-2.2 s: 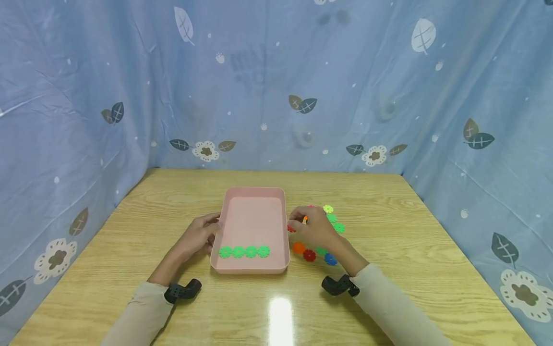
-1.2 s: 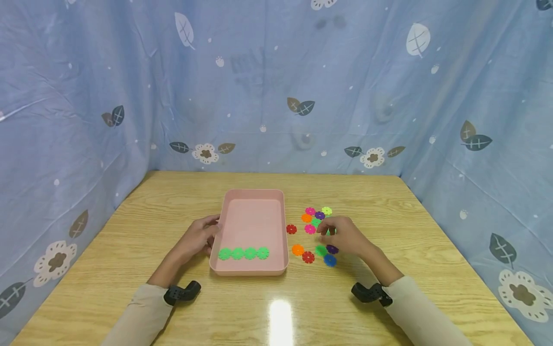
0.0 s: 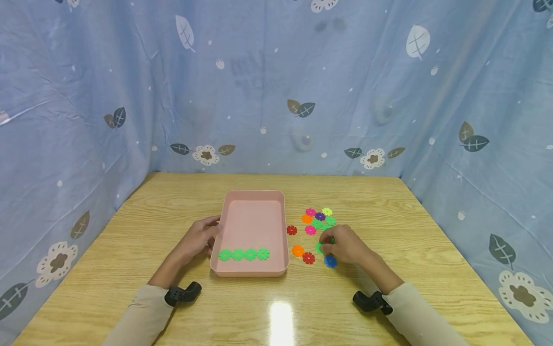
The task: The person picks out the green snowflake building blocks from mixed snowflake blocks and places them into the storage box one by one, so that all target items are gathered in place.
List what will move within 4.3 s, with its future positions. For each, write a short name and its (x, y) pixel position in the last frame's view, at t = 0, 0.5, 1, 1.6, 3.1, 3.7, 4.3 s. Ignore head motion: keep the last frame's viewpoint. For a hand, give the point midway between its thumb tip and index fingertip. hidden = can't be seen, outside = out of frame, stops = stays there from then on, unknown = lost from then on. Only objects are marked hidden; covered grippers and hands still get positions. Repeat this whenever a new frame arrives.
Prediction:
green snowflake block: (321, 248) (320, 247) (319, 245) (297, 236) (277, 254) stops
right hand: (322, 248) (322, 250) (320, 243) (299, 236) (278, 251) stops

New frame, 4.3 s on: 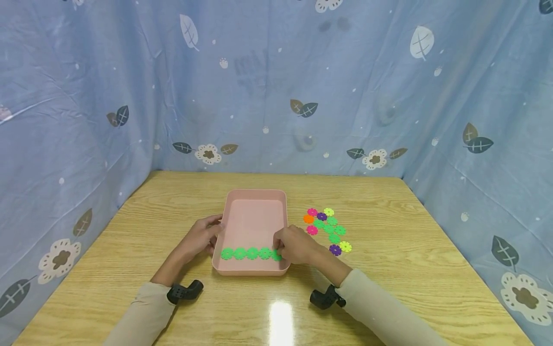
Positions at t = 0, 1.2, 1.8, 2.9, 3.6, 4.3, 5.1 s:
green snowflake block: (319, 224) hidden hidden (318, 224) (318, 219) (293, 214) (249, 225)
right hand: (281, 252) (290, 220) (310, 215) (319, 226) (320, 220) (294, 213) (251, 225)

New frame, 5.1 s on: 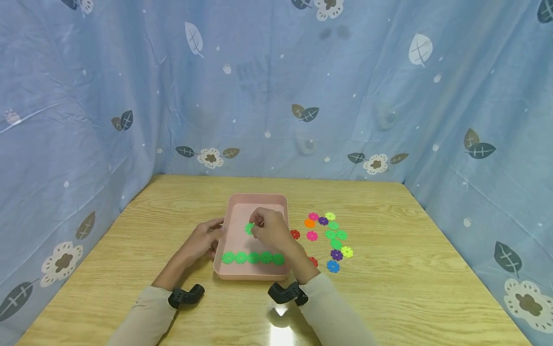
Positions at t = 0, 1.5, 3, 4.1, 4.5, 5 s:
green snowflake block: (251, 229) (230, 247) stops
right hand: (252, 228) (235, 246) (261, 220) (327, 210) (336, 216) (335, 223)

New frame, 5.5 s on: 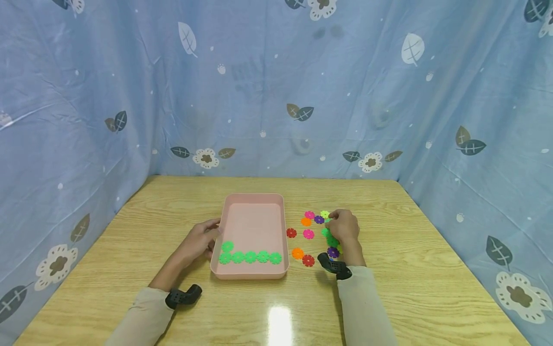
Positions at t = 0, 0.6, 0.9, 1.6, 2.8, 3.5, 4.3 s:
green snowflake block: (327, 222) (330, 217) (329, 212) (319, 203) (267, 213) (247, 230) (242, 243)
right hand: (330, 222) (332, 218) (332, 213) (321, 199) (269, 211) (250, 227) (245, 237)

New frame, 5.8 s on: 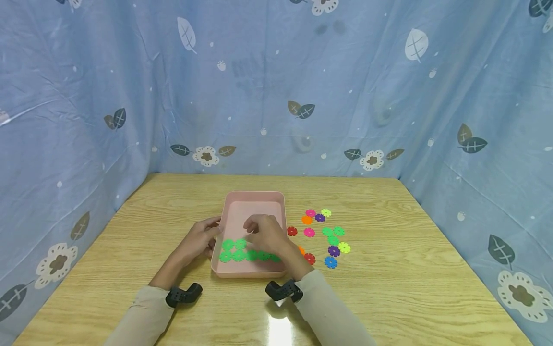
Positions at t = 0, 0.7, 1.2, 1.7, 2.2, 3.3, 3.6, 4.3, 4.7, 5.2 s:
green snowflake block: (339, 232) (339, 232) (339, 232) (339, 232) (339, 232) (338, 230) (340, 227) (331, 212) (306, 211) (278, 221)
right hand: (246, 234) (264, 220) (288, 210) (314, 208) (333, 214) (340, 232) (341, 229) (333, 215) (306, 213) (278, 218)

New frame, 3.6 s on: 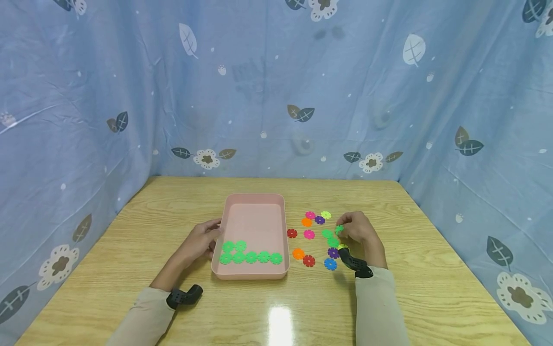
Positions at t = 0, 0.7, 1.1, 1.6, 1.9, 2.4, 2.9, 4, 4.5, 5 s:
green snowflake block: (340, 229) (330, 214) (306, 213) (278, 222) (267, 229) (256, 237) (254, 243) (253, 247) stops
right hand: (341, 231) (332, 217) (306, 215) (278, 220) (266, 227) (255, 234) (256, 240) (255, 242) (253, 242) (260, 230)

